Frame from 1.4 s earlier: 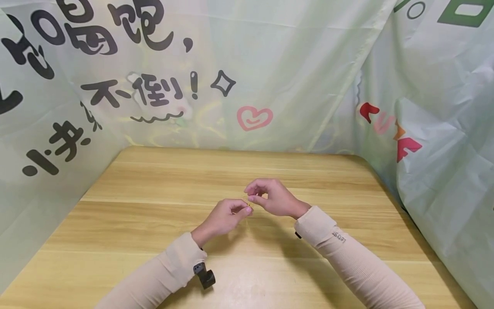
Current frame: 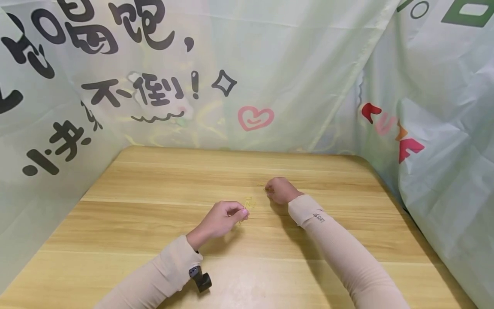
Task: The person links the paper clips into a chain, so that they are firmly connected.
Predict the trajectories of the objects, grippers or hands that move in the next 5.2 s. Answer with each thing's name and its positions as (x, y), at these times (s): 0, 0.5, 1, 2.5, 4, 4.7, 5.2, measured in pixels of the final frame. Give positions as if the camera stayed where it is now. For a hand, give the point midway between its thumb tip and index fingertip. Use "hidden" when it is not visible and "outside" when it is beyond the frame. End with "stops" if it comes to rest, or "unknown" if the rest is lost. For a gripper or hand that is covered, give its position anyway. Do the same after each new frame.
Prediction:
yellow paper clip: hidden hidden (268, 196) (262, 192) (250, 196) (250, 198) (252, 194)
right hand: (271, 194) (273, 198) (273, 194) (265, 190) (255, 196) (254, 199) (254, 192)

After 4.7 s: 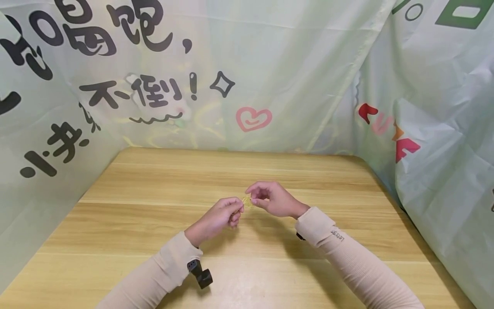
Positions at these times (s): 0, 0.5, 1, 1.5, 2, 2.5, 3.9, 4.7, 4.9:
right hand: (253, 199) (253, 192) (251, 196) (249, 197) (260, 186) (274, 195) (284, 201) (280, 197) (275, 194)

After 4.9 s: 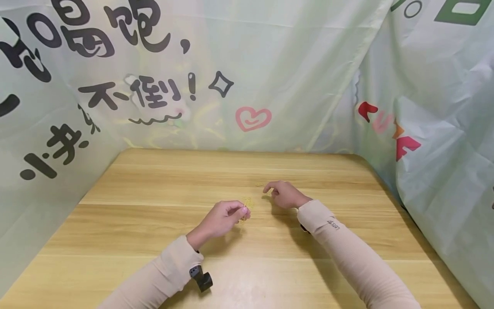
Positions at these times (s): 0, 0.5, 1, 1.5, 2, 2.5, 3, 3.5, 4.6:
yellow paper clip: (269, 197) (268, 198) (268, 197) (268, 193) (265, 191) (262, 192) (258, 191) (252, 195) (249, 197)
right hand: (275, 194) (275, 197) (274, 198) (269, 193) (266, 191) (264, 193) (261, 191) (257, 194) (253, 198)

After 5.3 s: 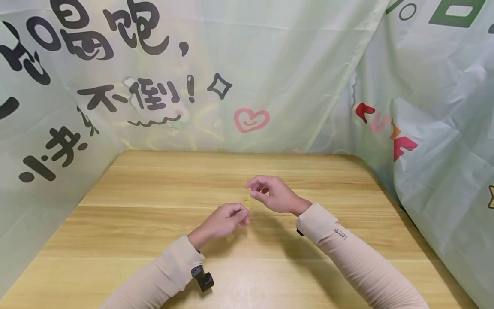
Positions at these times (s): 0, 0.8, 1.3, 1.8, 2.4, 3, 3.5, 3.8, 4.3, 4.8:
yellow paper clip chain: (246, 209) (246, 210) (243, 213) (244, 214) (242, 215) stops
right hand: (251, 193) (249, 194) (263, 193) (274, 205) (276, 207) (278, 206) (275, 203) (273, 199) (273, 205) (269, 205)

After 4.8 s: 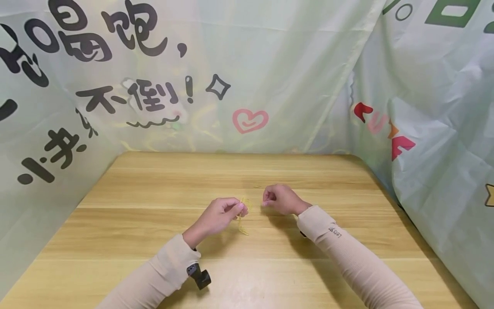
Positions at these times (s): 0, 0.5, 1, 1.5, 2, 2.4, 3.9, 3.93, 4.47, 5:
yellow paper clip chain: (239, 217) (240, 217) (240, 216) (239, 215) (240, 212) (241, 210) (243, 207) (243, 207) (248, 205) (244, 214)
yellow paper clip: (262, 203) (260, 197) (257, 196) (255, 196) (251, 197) (250, 197) (252, 195) (252, 195) (250, 194) hidden
right hand: (268, 205) (264, 199) (261, 199) (259, 198) (257, 196) (254, 196) (256, 193) (256, 193) (253, 190) (250, 192)

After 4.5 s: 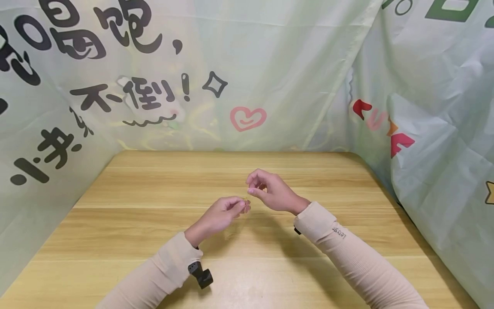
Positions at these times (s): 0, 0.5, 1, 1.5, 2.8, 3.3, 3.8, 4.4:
yellow paper clip chain: (245, 204) (241, 213) (240, 218) stops
right hand: (251, 189) (248, 191) (256, 184) (261, 186) (269, 200) (271, 200) stops

